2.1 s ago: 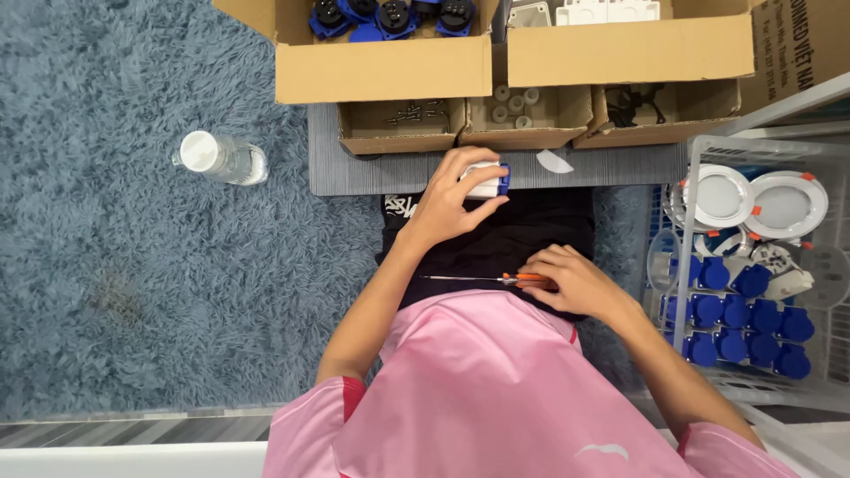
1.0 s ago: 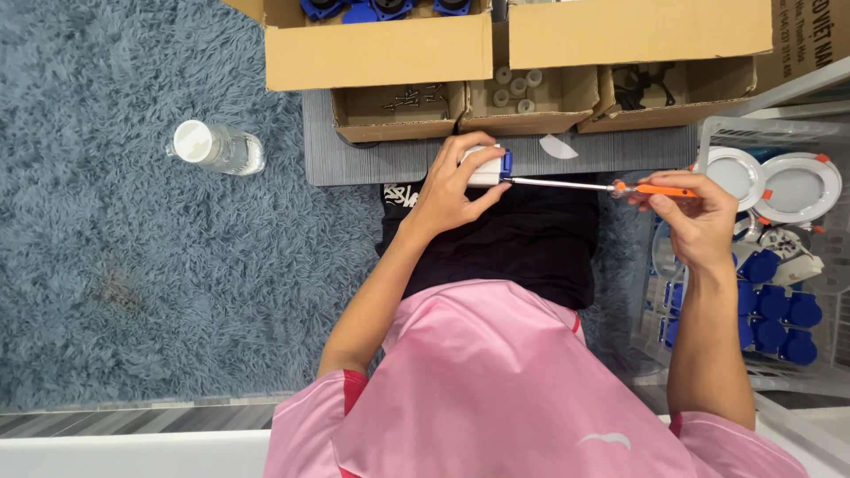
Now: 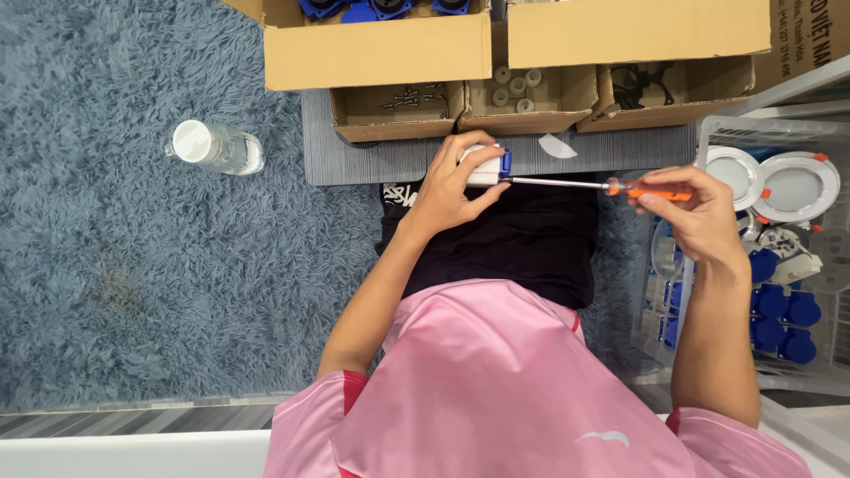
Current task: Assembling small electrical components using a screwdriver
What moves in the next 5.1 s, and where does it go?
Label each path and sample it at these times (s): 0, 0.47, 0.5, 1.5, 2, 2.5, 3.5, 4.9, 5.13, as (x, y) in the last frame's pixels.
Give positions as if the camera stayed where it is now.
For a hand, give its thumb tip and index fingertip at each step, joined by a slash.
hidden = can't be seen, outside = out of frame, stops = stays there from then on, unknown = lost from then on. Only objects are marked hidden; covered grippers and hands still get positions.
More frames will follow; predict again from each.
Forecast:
white socket box with blue cover: (486, 165) (486, 166) (486, 165) (487, 165) (486, 165) (487, 165) (486, 166) (472, 162) (467, 166)
left hand: (506, 183)/(500, 151) (507, 184)/(501, 151) (507, 184)/(502, 151) (501, 183)/(500, 151) (498, 182)/(499, 150) (498, 181)/(498, 148) (498, 182)/(499, 148) (488, 172)/(490, 166) (478, 157)/(480, 153)
right hand: (643, 201)/(648, 181) (652, 171)/(633, 187) (649, 171)/(634, 187) (638, 201)/(651, 181) (642, 188)/(645, 179) (645, 174)/(638, 175) (644, 179)/(637, 166) (628, 203)/(637, 191) (638, 198)/(649, 187)

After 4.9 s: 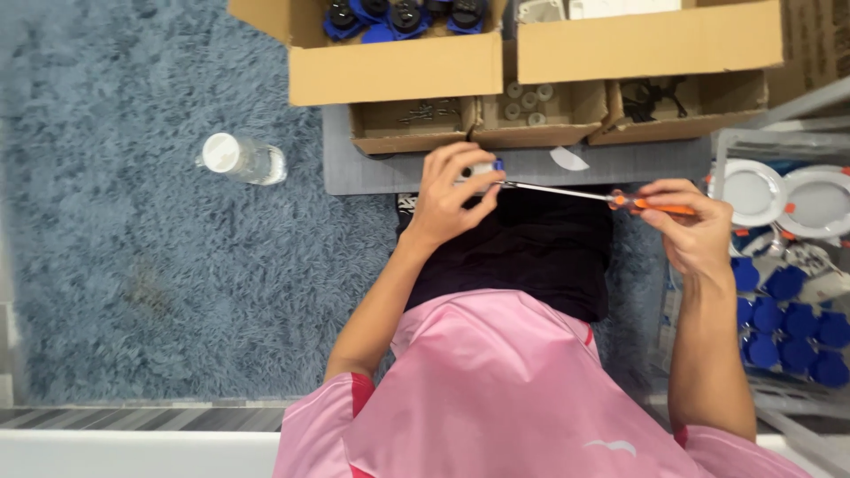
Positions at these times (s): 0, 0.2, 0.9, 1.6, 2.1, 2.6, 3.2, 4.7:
orange-handled screwdriver: (611, 199) (618, 195) (619, 183) (621, 203) (613, 204) (607, 198) stops
left hand: (498, 182)/(500, 177) (487, 167)/(489, 164) (503, 205)/(489, 158) (484, 205)/(491, 176) (491, 191)/(494, 168) (505, 195)/(493, 168) stops
right hand: (640, 215)/(649, 203) (651, 210)/(662, 199) (663, 200)/(672, 188) (673, 206)/(676, 197) (664, 206)/(667, 198) (654, 197)/(658, 193) (636, 216)/(649, 201) (655, 180)/(632, 193)

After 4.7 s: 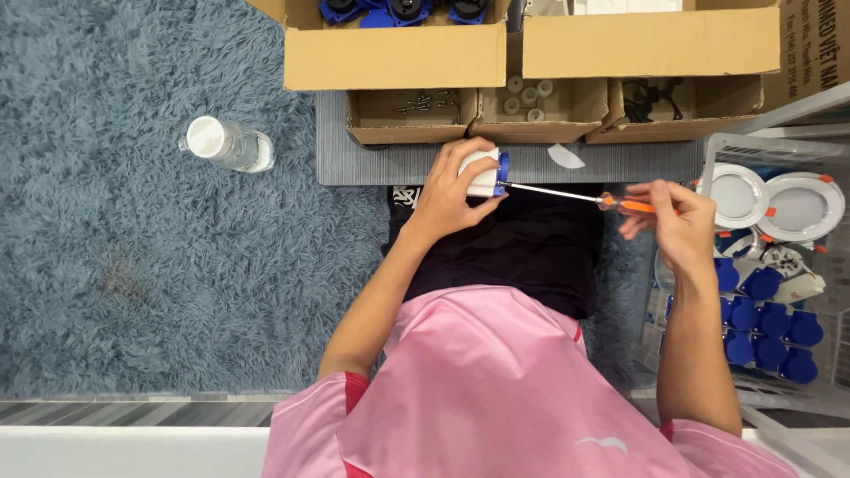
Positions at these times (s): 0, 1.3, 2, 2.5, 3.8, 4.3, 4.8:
orange-handled screwdriver: (602, 200) (604, 199) (608, 198) (606, 199) (626, 192) (626, 192) (631, 186)
left hand: (504, 190)/(496, 162) (506, 190)/(496, 162) (506, 190)/(497, 161) (506, 190)/(496, 162) (477, 161)/(485, 161) (428, 99)/(434, 109) (502, 193)/(491, 165)
right hand: (652, 181)/(629, 193) (650, 181)/(634, 195) (643, 199)/(644, 193) (645, 196)/(641, 191) (665, 214)/(676, 204) (661, 212)/(672, 203) (663, 209)/(673, 196)

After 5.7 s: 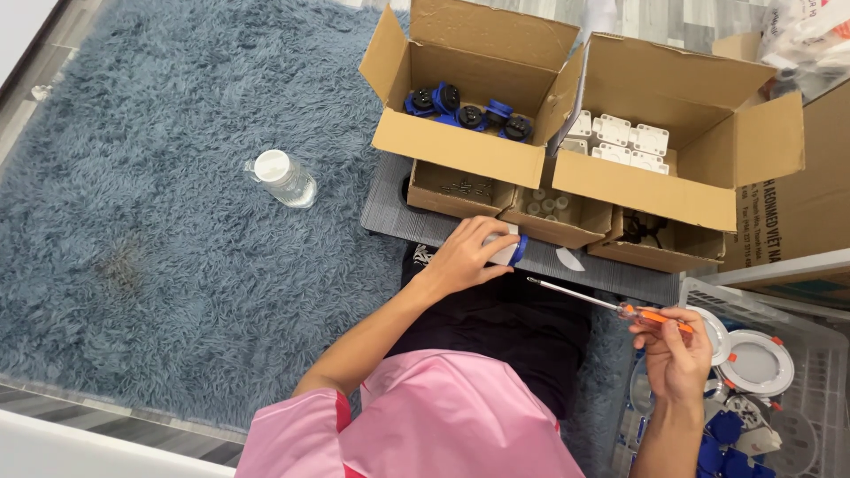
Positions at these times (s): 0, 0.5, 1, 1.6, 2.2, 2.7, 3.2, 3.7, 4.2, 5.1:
orange-handled screwdriver: (622, 309) (610, 299) (607, 299) (602, 297) (596, 301) (600, 294) (599, 295) (599, 295) (597, 297) (606, 297)
left hand: (510, 268)/(515, 239) (516, 265)/(515, 246) (513, 263)/(520, 251) stops
right hand: (668, 322)/(664, 315) (657, 314)/(656, 306) (655, 310)/(653, 304) (642, 306)/(641, 299) (645, 300)/(625, 291) (622, 314)/(638, 299) (626, 310)/(638, 298) (628, 304)/(636, 295) (629, 302)/(633, 292) (634, 310)/(643, 304)

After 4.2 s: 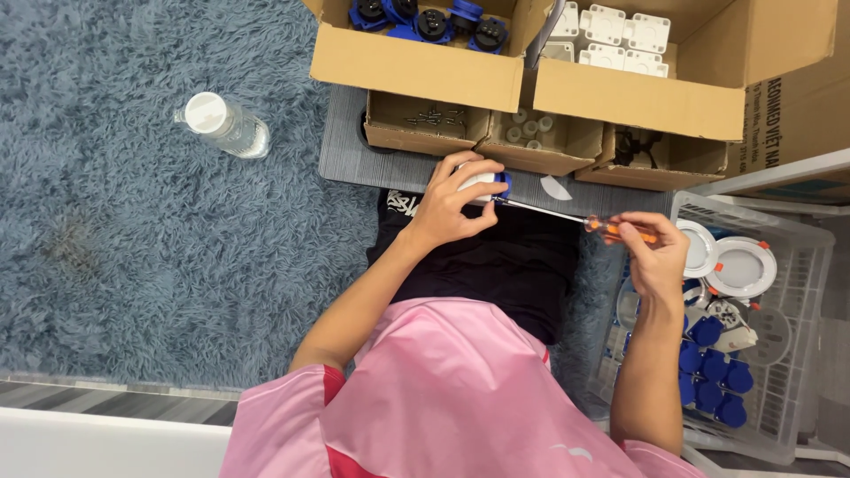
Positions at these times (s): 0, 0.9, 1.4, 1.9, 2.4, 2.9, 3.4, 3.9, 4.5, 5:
orange-handled screwdriver: (587, 223) (596, 222) (605, 224) (611, 221) (610, 221) (598, 233) (594, 229) (588, 231) (582, 231) (586, 225)
left hand: (493, 201)/(506, 188) (497, 199)/(504, 185) (501, 192)/(501, 187) (471, 153)/(458, 150) (496, 205)/(490, 165) (491, 207)/(499, 189) (498, 208)/(502, 192) stops
right hand: (621, 225)/(624, 214) (625, 233)/(636, 225) (634, 240)/(647, 232) (637, 243)/(652, 232) (649, 233)/(652, 224) (643, 242)/(642, 232) (639, 238)/(640, 228) (626, 233)/(625, 225) (629, 220)/(608, 223) (616, 233)/(621, 217)

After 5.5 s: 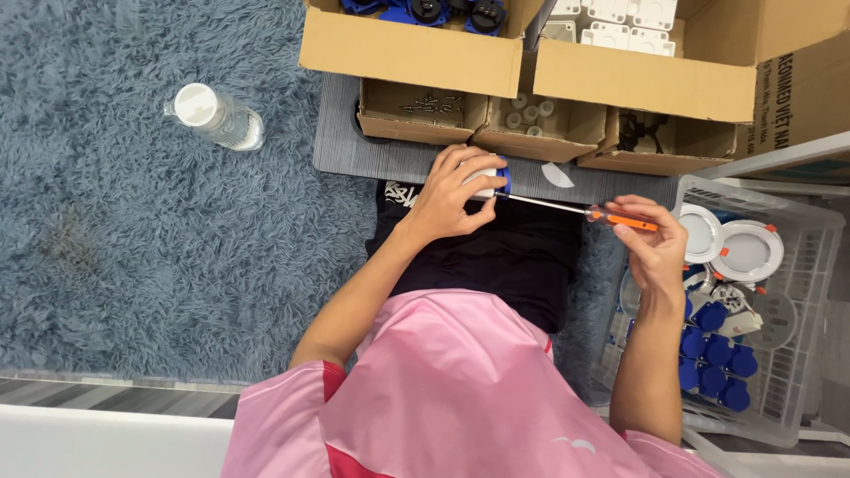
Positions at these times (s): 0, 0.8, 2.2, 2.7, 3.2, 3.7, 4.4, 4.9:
orange-handled screwdriver: (588, 212) (588, 213) (601, 216) (602, 227) (510, 257) (488, 267) (491, 274) (491, 274)
left hand: (498, 197)/(505, 183) (494, 197)/(506, 183) (500, 190)/(502, 183) (503, 199)/(511, 196) (452, 118)/(449, 118) (479, 164)/(470, 156) (496, 202)/(498, 176) (495, 204)/(493, 179)
right hand: (613, 226)/(625, 207) (622, 211)/(624, 201) (623, 235)/(639, 228) (627, 248)/(644, 239) (531, 267)/(533, 256) (512, 271)/(511, 260) (500, 213)/(499, 161) (502, 212)/(515, 179)

